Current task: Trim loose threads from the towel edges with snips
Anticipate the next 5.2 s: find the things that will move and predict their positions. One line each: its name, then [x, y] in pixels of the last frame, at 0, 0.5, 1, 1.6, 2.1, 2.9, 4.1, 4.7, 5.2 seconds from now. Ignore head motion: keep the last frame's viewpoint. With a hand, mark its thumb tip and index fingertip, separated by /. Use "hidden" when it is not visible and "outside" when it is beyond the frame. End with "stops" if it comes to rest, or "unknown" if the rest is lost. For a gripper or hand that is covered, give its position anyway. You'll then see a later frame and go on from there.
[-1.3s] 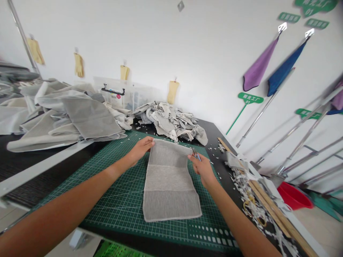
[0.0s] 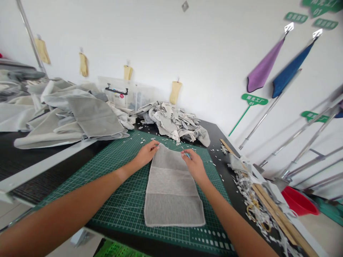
small gray striped towel: [172, 187] [169, 190] [169, 189] [169, 189] [168, 189] [168, 190] [169, 189] [170, 189] [180, 155]
thread snips: [188, 155] [166, 150] [170, 150] [167, 148] [166, 149] [166, 150] [168, 149] [172, 147] [219, 129]
left hand: [159, 148]/[161, 146] [161, 150]/[163, 151] [161, 149]/[161, 149] [160, 148]/[161, 148] [160, 147]/[161, 149] [160, 148]/[162, 149] [160, 148]/[162, 149] [162, 152]/[162, 152] [163, 154]/[162, 157]
right hand: [184, 154]/[182, 153] [163, 149]/[161, 148] [165, 150]/[164, 150] [166, 147]/[164, 149] [164, 149]/[162, 149] [163, 149]/[162, 151] [165, 148]/[163, 151] [167, 146]/[167, 149] [210, 127]/[210, 130]

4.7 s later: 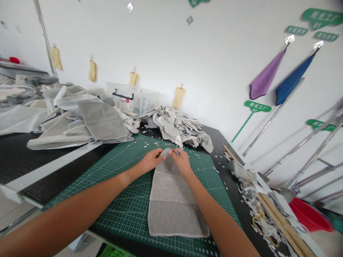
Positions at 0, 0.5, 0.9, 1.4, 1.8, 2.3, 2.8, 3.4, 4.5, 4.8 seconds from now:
small gray striped towel: [174, 196] [184, 161] [197, 161] [180, 200] [177, 197] stops
thread snips: [176, 152] [223, 136] [278, 158] [224, 173] [183, 158] [175, 162] [173, 163] [172, 163] [175, 163] [180, 160]
left hand: [166, 157]/[165, 157] [167, 159]/[166, 162] [165, 145]/[170, 145] [159, 165]/[158, 164] [164, 157]/[164, 160] [167, 160]/[168, 161] [167, 160]/[168, 162] [168, 161]/[169, 163] [167, 160]/[168, 162] [169, 165]/[167, 168]
right hand: [171, 151]/[171, 154] [214, 134]/[214, 136] [260, 157]/[267, 167] [215, 174]/[214, 174] [179, 159]/[178, 159] [172, 162]/[172, 162] [171, 163]/[170, 164] [171, 163]/[170, 165] [171, 163]/[170, 163] [176, 159]/[175, 161]

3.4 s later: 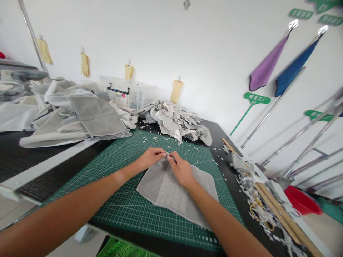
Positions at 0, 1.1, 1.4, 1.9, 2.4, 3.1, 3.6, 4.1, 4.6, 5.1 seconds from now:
small gray striped towel: [176, 190] [175, 190] [177, 188] [180, 160] [177, 158] [168, 175] [167, 179] stops
thread snips: [171, 157] [174, 157] [179, 154] [216, 130] [219, 135] [175, 153] [173, 155] stops
left hand: [167, 155]/[168, 157] [166, 154]/[167, 156] [168, 158]/[167, 161] [162, 137]/[163, 142] [158, 130]/[159, 134] [164, 149]/[163, 152] [167, 152]/[169, 154] [167, 153]/[168, 156] stops
right hand: [170, 157]/[169, 159] [170, 157]/[169, 157] [175, 153]/[174, 155] [208, 132]/[210, 134] [215, 139]/[229, 149] [173, 152]/[172, 150] [170, 154]/[169, 156] [171, 154]/[169, 158] stops

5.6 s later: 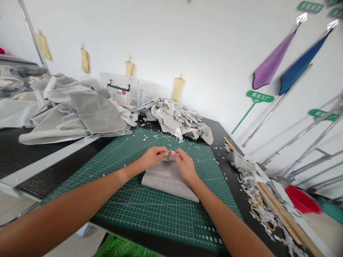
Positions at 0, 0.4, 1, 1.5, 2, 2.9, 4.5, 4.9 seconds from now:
small gray striped towel: [168, 178] [168, 180] [168, 180] [168, 180] [168, 180] [168, 179] [194, 144] [193, 142]
thread snips: [175, 153] [173, 155] [173, 154] [173, 155] [173, 155] [178, 153] [255, 122] [252, 123]
right hand: [175, 153]/[174, 157] [172, 155]/[172, 159] [172, 154]/[172, 160] [171, 156]/[172, 160] [172, 155]/[173, 160] [178, 151]/[176, 158] [242, 121]/[247, 128] [241, 123]/[253, 136]

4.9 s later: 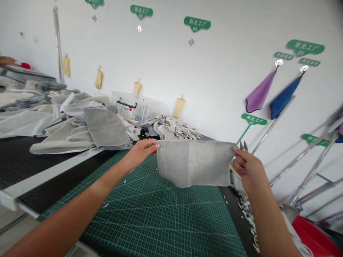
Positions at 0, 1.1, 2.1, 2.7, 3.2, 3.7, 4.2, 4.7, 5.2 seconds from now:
small gray striped towel: [194, 163] [145, 126] [101, 126] [101, 131] stops
thread snips: [244, 147] [202, 157] [203, 153] [189, 167] [187, 170] [188, 169] [235, 158] [224, 170] [213, 181]
large plain gray towel: hidden hidden hidden hidden hidden hidden [218, 129] [199, 203] [176, 205]
left hand: [161, 146]/[162, 151] [142, 122]/[145, 119] [111, 134]/[110, 128] [166, 141]/[160, 141] unknown
right hand: [234, 147]/[246, 159] [204, 156]/[199, 158] [201, 155]/[197, 156] [187, 168]/[185, 171] [185, 172]/[182, 174] [186, 170]/[184, 173] [235, 148]/[222, 146] unknown

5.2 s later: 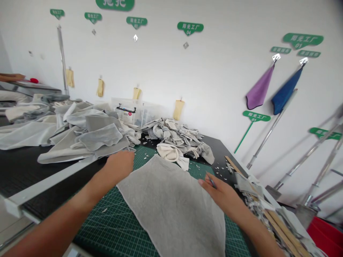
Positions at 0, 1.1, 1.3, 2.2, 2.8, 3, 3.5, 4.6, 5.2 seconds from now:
thread snips: [211, 181] [174, 144] [174, 143] [204, 200] [191, 169] [170, 157] [169, 161] [168, 159] [166, 160]
large plain gray towel: [174, 207] [164, 184] [164, 182] [164, 219] [175, 214] [175, 208] [176, 214] stops
crumpled cream towel: [172, 154] [169, 142] [169, 142] [171, 147] stops
left hand: [135, 163]/[134, 165] [153, 188]/[159, 173] [153, 187]/[159, 173] [138, 181]/[133, 185] [156, 162]/[157, 162] [158, 161]/[159, 162] [161, 157]/[162, 160] [165, 158]/[167, 161] [164, 158]/[164, 161]
right hand: [202, 181]/[206, 184] [173, 146]/[173, 147] [173, 146]/[173, 146] [204, 201]/[200, 195] [186, 170]/[187, 175] [167, 159]/[169, 160] [166, 161]/[166, 162] stops

